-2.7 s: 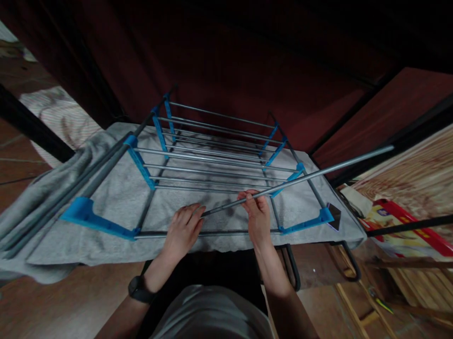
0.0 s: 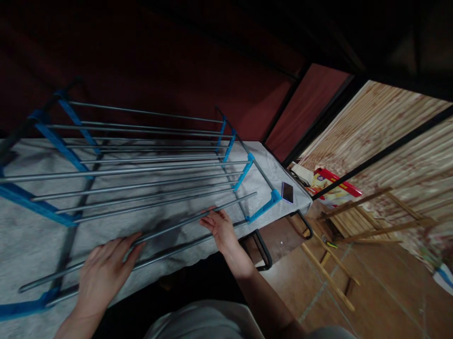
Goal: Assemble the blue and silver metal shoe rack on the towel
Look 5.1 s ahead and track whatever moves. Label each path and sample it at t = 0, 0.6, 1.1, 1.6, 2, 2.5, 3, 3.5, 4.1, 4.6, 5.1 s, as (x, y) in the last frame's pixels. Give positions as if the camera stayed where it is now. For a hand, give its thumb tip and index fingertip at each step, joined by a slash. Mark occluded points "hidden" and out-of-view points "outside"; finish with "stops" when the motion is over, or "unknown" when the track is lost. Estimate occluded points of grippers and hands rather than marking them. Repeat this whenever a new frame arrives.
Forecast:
silver metal rod: (180, 224) (185, 217) (179, 205) (216, 159) (139, 159) (173, 221) (177, 230) (168, 230) (176, 231) (179, 232) (181, 234)
left hand: (139, 249)/(143, 238) (142, 243)/(144, 236) (147, 232)/(146, 221) (135, 241)/(140, 229) (135, 249)/(146, 236) (165, 253)/(181, 237) (145, 245)/(155, 235) (133, 247)/(138, 241) (130, 253)/(133, 244) (119, 262)/(125, 250) (130, 263)/(130, 257)
right hand: (211, 211)/(212, 211) (202, 211)/(200, 210) (172, 209)/(169, 205) (198, 185)/(197, 172) (186, 193)/(181, 183) (202, 217)/(190, 212) (205, 223)/(196, 220) (238, 205)/(236, 203) (236, 207)/(238, 211) (238, 208)/(241, 214) (232, 213)/(233, 211)

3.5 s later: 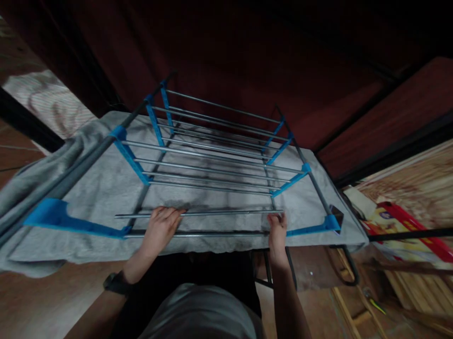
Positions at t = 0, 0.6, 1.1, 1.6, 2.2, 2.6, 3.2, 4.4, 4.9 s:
silver metal rod: (209, 213) (214, 216) (217, 218) (217, 220) (220, 219) (218, 221) (213, 223) (214, 225) (210, 227)
left hand: (182, 216)/(186, 213) (178, 220)/(181, 213) (170, 224)/(175, 216) (176, 228)/(177, 223) (179, 230)/(182, 223) (182, 229)/(183, 224) (178, 228)/(182, 224) (180, 230)/(181, 226) (175, 233)/(179, 229)
right hand: (277, 214)/(275, 210) (274, 214)/(275, 220) (275, 215)/(277, 223) (268, 218)/(269, 217) (262, 217)/(265, 218) (263, 218)/(266, 222) (262, 224)/(263, 222) (262, 225)/(263, 226) unknown

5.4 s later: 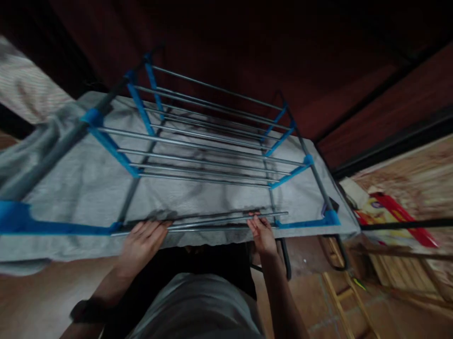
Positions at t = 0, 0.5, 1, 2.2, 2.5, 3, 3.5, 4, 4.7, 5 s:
silver metal rod: (212, 221) (216, 224) (216, 223) (211, 227) (210, 220) (215, 225) (208, 233) (210, 233) stops
left hand: (165, 232)/(172, 226) (166, 240)/(176, 227) (174, 231)/(186, 222) (183, 224)/(198, 215) (180, 225)/(199, 216) (178, 239)/(188, 226) (167, 250)/(173, 238) (169, 249)/(174, 236) (172, 248)/(180, 237) (172, 249)/(182, 238)
right hand: (256, 218)/(260, 220) (253, 217)/(256, 223) (259, 218)/(260, 216) (259, 219)/(263, 221) (259, 219)/(262, 220) (265, 218)/(264, 218) (269, 221)/(268, 220) (271, 228)/(272, 223) (275, 228)/(275, 224) (276, 227)/(275, 225)

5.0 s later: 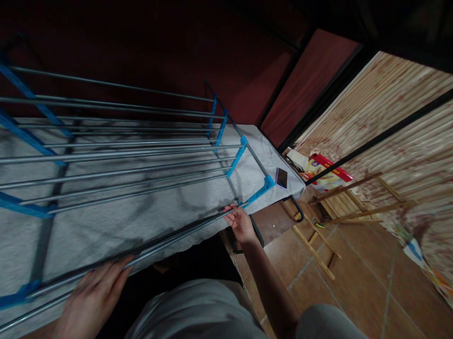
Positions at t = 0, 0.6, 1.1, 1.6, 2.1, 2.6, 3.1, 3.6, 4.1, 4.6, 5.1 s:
silver metal rod: (170, 241) (173, 237) (173, 235) (172, 236) (173, 236) (159, 246) (155, 248) (164, 242) (166, 242) (163, 243) (154, 247)
blue and silver shoe rack frame: (156, 158) (156, 158) (156, 158) (156, 158) (156, 158) (156, 158) (156, 158) (156, 158) (159, 165) (156, 166) (153, 168)
left hand: (121, 280)/(134, 263) (122, 277)/(132, 258) (126, 268)/(131, 250) (126, 270)/(132, 253) (127, 271)/(140, 254) (129, 268)/(140, 255) (126, 269)/(139, 255) outside outside outside outside
right hand: (234, 209)/(233, 208) (251, 208)/(251, 200) (251, 208)/(248, 202) (251, 209)/(248, 203) (251, 209)/(247, 203) (245, 217)/(250, 208) (179, 246)/(165, 240) (180, 243)/(163, 242) (180, 242)/(165, 241) (168, 247)/(151, 245) (12, 314)/outside

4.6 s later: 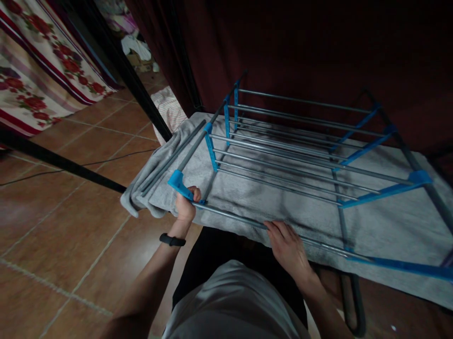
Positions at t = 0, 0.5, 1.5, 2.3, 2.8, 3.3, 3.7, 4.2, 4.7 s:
right hand: (269, 234)/(259, 222) (204, 210)/(196, 202) (207, 207)/(192, 194) (212, 208)/(200, 198) (211, 209)/(200, 200) (203, 207)/(199, 203) (230, 163)/(228, 152) (240, 147)/(239, 145) (239, 147)/(239, 145)

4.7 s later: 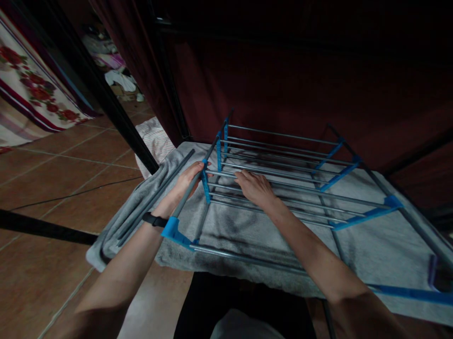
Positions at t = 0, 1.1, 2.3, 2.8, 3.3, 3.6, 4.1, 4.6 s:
blue and silver shoe rack frame: (270, 191) (269, 191) (288, 189) (289, 189) (291, 187) (281, 186) stops
right hand: (237, 182)/(235, 179) (234, 181)/(232, 179) (270, 189)/(260, 177) (275, 187)/(269, 187) (266, 191)/(264, 180) (292, 216)/(281, 204) (451, 220)/(431, 211) (414, 210)/(401, 205)

